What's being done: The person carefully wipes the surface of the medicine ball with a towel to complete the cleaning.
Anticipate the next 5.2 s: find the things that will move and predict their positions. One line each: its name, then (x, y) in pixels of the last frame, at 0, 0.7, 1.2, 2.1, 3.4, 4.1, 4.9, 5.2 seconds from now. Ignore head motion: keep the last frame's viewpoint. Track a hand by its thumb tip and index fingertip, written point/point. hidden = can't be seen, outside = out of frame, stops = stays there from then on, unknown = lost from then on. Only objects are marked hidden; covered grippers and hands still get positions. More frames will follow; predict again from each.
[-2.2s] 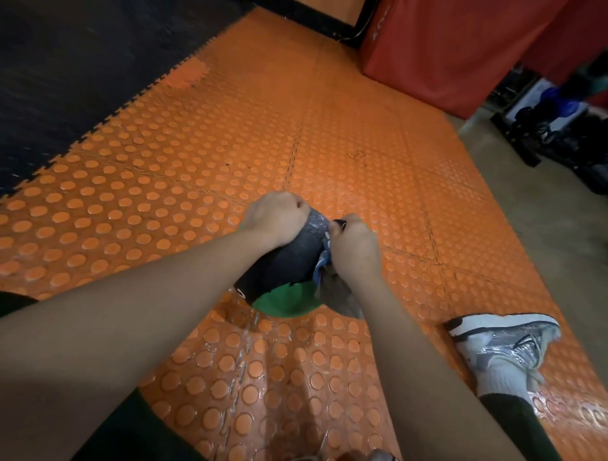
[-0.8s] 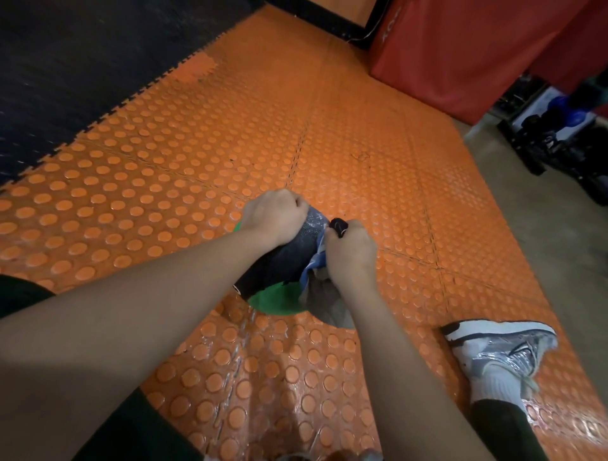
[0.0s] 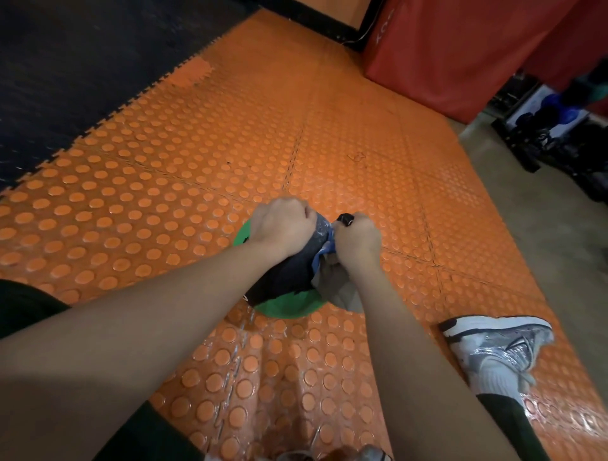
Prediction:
gray, blue and black towel: (333, 266) (326, 258) (314, 263) (336, 274) (312, 270) (335, 264) (300, 279) (333, 256)
left hand: (306, 199)/(301, 219) (296, 193)/(296, 207) (290, 195)/(291, 210) (310, 200)/(310, 206) (300, 200)/(304, 207) (309, 204)/(311, 213) (301, 200)/(302, 221) (312, 204)/(315, 213)
right hand: (341, 219)/(345, 226) (338, 211)/(341, 219) (324, 216)/(327, 225) (350, 225)/(352, 237) (318, 226)/(329, 233) (346, 218)/(351, 226) (313, 222)/(321, 225) (337, 207)/(342, 215)

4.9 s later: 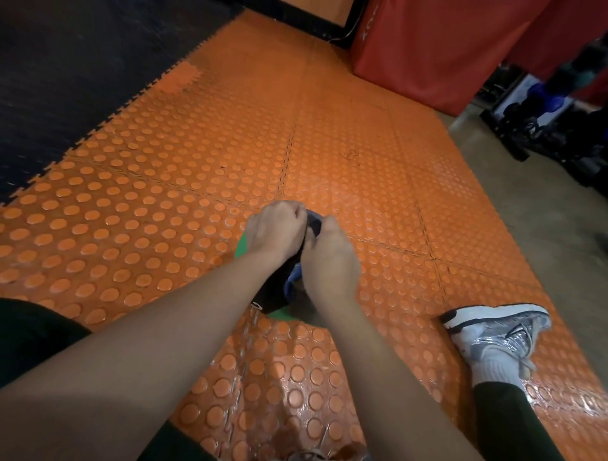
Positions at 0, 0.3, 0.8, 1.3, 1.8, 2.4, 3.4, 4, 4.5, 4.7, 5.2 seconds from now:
green and black medicine ball: (287, 266) (293, 270) (289, 267) (291, 267) (297, 272) (302, 275) (291, 267) (287, 266) (291, 261) (290, 262) (283, 270)
gray, blue and black towel: (300, 280) (332, 255) (318, 261) (311, 270) (324, 264) (337, 260) (309, 247) (309, 234) (316, 248) (330, 256) (334, 243)
left hand: (297, 202)/(299, 222) (309, 205)/(312, 214) (295, 204)/(298, 211) (297, 204)/(300, 216) (307, 209)/(308, 215) (317, 211)/(319, 216) (295, 192)/(303, 206) (290, 191)/(297, 205) (302, 195)/(300, 213) (294, 200)/(296, 203) (293, 203)/(292, 214)
right hand: (311, 223)/(319, 225) (333, 207)/(338, 214) (323, 216)/(331, 224) (312, 228)/(322, 230) (322, 215)/(332, 221) (337, 214)/(345, 224) (312, 229)/(311, 255) (304, 214)/(297, 219) (329, 226)/(312, 237) (348, 226)/(334, 255) (371, 220)/(345, 226)

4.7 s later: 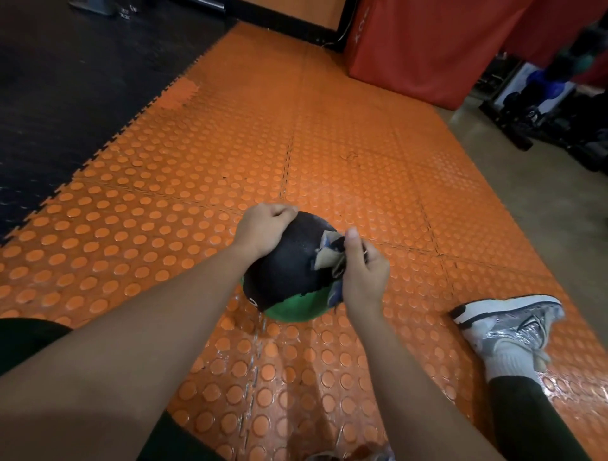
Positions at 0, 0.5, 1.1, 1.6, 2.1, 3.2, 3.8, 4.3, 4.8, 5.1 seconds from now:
green and black medicine ball: (295, 267) (289, 276) (289, 274) (284, 272) (286, 274) (290, 275) (281, 274) (286, 268) (285, 271) (294, 270)
gray, blue and black towel: (333, 259) (337, 246) (320, 247) (315, 241) (332, 244) (328, 247) (319, 256) (334, 253) (312, 240) (325, 239)
left hand: (295, 206)/(298, 209) (295, 209)/(294, 220) (295, 208)/(297, 223) (288, 207)/(293, 220) (288, 209)/(296, 220) (300, 210)/(305, 220) (291, 209)/(296, 213) (275, 207)/(282, 213) (275, 209)/(282, 218) (286, 210)/(293, 214)
right hand: (349, 229)/(337, 258) (372, 221)/(347, 229) (331, 212)/(329, 245) (325, 198)/(324, 232) (326, 216)/(324, 233) (320, 216)/(326, 228) (312, 229)/(316, 229) (332, 219)/(336, 227) (301, 227)/(301, 225) (328, 226)/(318, 228)

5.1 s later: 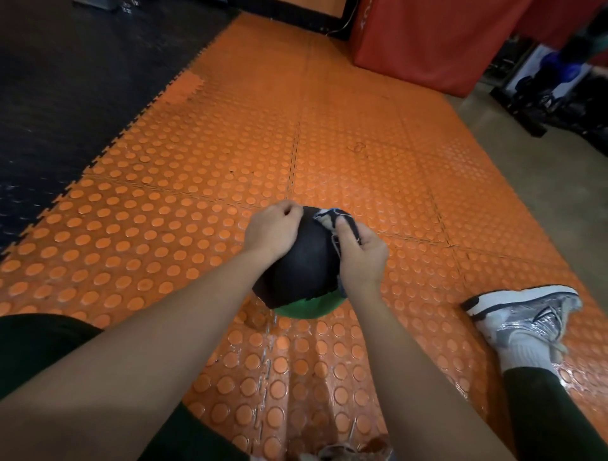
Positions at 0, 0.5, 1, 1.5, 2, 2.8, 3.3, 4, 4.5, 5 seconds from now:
green and black medicine ball: (304, 263) (303, 266) (307, 266) (299, 263) (299, 264) (294, 262) (288, 264) (268, 258) (264, 251) (263, 253)
gray, blue and black towel: (335, 231) (334, 239) (339, 227) (338, 204) (313, 234) (354, 214) (333, 230) (319, 241) (340, 205) (303, 209)
left hand: (295, 202)/(301, 206) (292, 200)/(301, 202) (301, 193)/(299, 215) (283, 193)/(292, 205) (299, 189)/(305, 207) (286, 197)/(292, 211) (268, 205)/(277, 206) (244, 191)/(234, 181) (284, 187)/(286, 187) (281, 193)/(286, 197)
right hand: (339, 217)/(328, 220) (338, 225)/(333, 236) (328, 197)/(321, 209) (344, 169)/(321, 183) (313, 226)/(303, 239) (383, 175)/(352, 193) (338, 205)/(323, 229) (330, 196)/(318, 228) (351, 164)/(334, 193) (306, 194)/(300, 216)

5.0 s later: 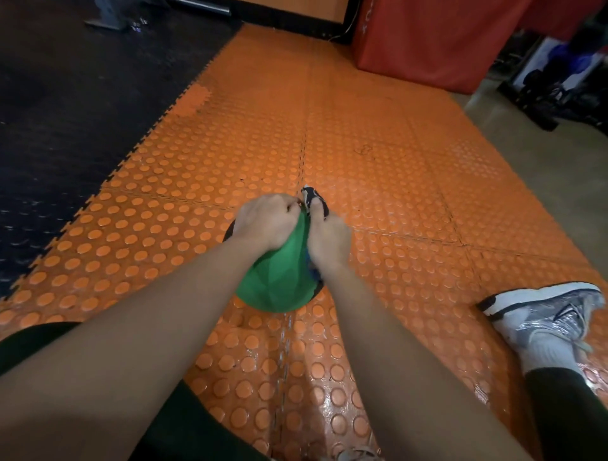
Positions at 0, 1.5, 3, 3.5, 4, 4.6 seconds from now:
green and black medicine ball: (276, 259) (270, 261) (277, 255) (275, 257) (279, 260) (296, 259)
gray, blue and black towel: (314, 214) (315, 228) (317, 211) (332, 272) (331, 234) (346, 227)
left hand: (293, 199)/(298, 202) (286, 208)/(284, 195) (306, 202)/(303, 196) (301, 207)/(303, 182) (313, 216)/(298, 196) (301, 207)/(295, 196)
right hand: (317, 199)/(312, 221) (307, 200)/(298, 218) (314, 205)/(311, 206) (348, 243)/(328, 253) (332, 216)/(317, 231) (349, 214)/(333, 223)

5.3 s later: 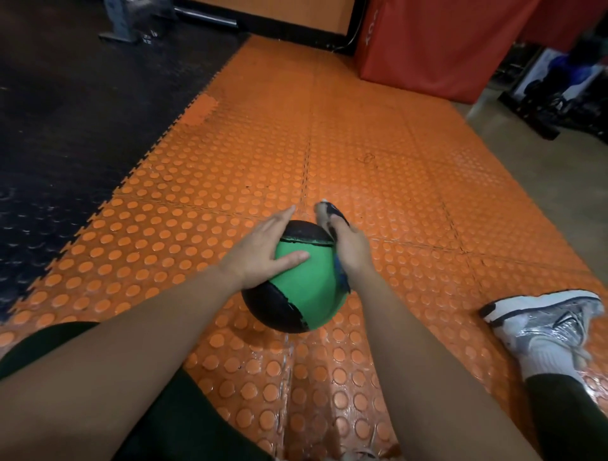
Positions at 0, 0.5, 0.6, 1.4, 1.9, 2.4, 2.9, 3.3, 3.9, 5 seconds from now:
green and black medicine ball: (295, 277) (303, 275) (300, 274) (303, 268) (295, 264) (309, 261) (281, 265) (287, 269) (298, 277) (296, 278)
gray, blue and black towel: (333, 226) (319, 227) (316, 226) (343, 218) (343, 281) (358, 230) (294, 220) (343, 258) (319, 226) (306, 214)
left hand: (312, 256)/(294, 204) (306, 228)/(279, 232) (298, 226)/(276, 231) (302, 215)/(282, 220) (322, 215)/(298, 203) (283, 214)/(293, 231) (284, 203)/(287, 218) (291, 205)/(296, 203) (301, 215)/(303, 224) (293, 203)/(290, 225)
right hand: (330, 215)/(321, 232) (328, 213)/(313, 225) (325, 214)/(307, 227) (359, 197)/(340, 215) (358, 242)/(325, 258) (375, 200)/(360, 226) (290, 226)/(295, 208) (346, 243)/(333, 261) (321, 222)/(318, 217) (317, 203)/(311, 236)

